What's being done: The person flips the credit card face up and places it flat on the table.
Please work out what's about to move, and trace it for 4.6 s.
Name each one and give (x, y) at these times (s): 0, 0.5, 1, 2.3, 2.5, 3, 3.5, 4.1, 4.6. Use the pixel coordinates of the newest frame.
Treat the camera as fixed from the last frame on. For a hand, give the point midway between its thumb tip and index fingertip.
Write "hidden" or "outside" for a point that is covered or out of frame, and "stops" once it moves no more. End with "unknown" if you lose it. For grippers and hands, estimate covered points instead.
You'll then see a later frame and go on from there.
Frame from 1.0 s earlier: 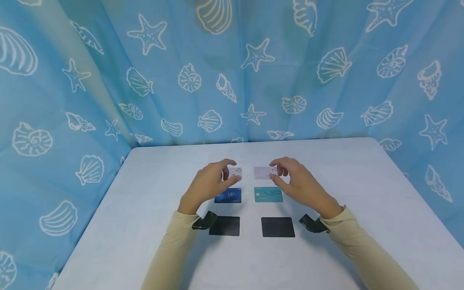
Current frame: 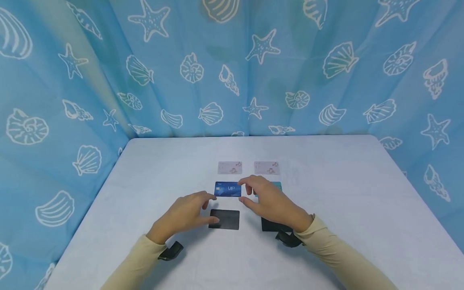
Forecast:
left hand: (221, 208) (218, 216) (218, 217) (220, 215) (220, 215) (220, 213) (221, 212) (230, 208) (235, 209)
right hand: (242, 191) (238, 203) (240, 212) (243, 217) (243, 217) (242, 216) (242, 215) (243, 210) (242, 209)

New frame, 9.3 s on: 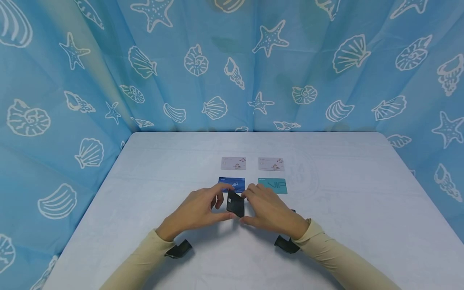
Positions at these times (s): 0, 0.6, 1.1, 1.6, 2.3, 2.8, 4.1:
black credit card: (236, 204) (234, 202) (233, 203) (232, 207) (231, 211) stops
left hand: (238, 200) (231, 200) (228, 202) (227, 206) (226, 209) stops

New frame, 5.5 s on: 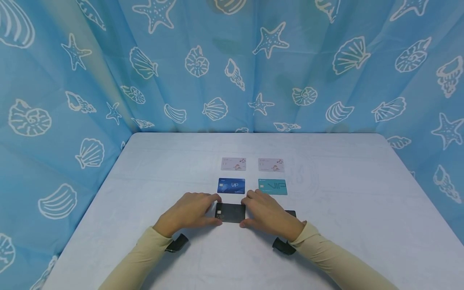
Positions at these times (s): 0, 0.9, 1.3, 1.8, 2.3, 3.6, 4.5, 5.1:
black credit card: (292, 213) (292, 213) (292, 213) (292, 213) (292, 213) (292, 213) (300, 220) (298, 220)
left hand: (225, 210) (226, 206) (230, 198) (246, 191) (262, 195) (272, 216) stops
right hand: (245, 212) (250, 198) (255, 188) (269, 181) (277, 189) (279, 214) (283, 219) (283, 217)

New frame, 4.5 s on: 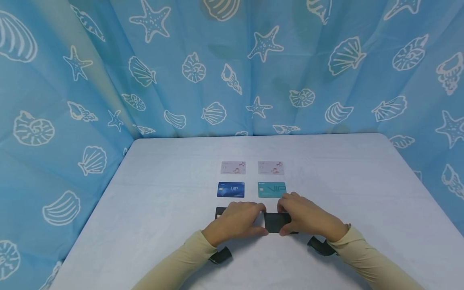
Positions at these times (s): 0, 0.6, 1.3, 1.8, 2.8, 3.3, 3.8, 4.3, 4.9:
black credit card: (280, 222) (279, 221) (278, 218) (275, 218) (274, 213) stops
left hand: (269, 219) (268, 217) (267, 215) (270, 216) (268, 213) (270, 212) (275, 207) stops
right hand: (282, 222) (282, 219) (283, 218) (280, 218) (285, 211) (284, 209) (281, 209) (275, 209) (272, 209)

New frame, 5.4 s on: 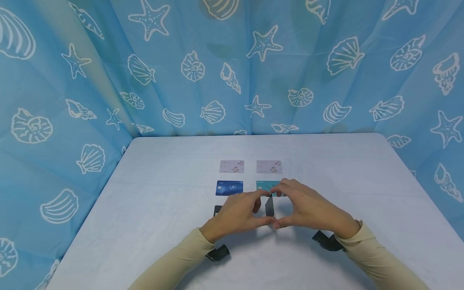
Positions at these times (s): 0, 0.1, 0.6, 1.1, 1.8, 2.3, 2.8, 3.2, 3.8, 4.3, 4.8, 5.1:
left hand: (275, 206) (275, 205) (275, 204) (275, 204) (274, 203) (275, 201) (275, 201) (273, 199) (271, 197) (268, 196) (266, 198) (265, 201)
right hand: (271, 208) (272, 208) (271, 209) (271, 210) (270, 209) (272, 210) (273, 210) (274, 209) (279, 205) (283, 204) stops

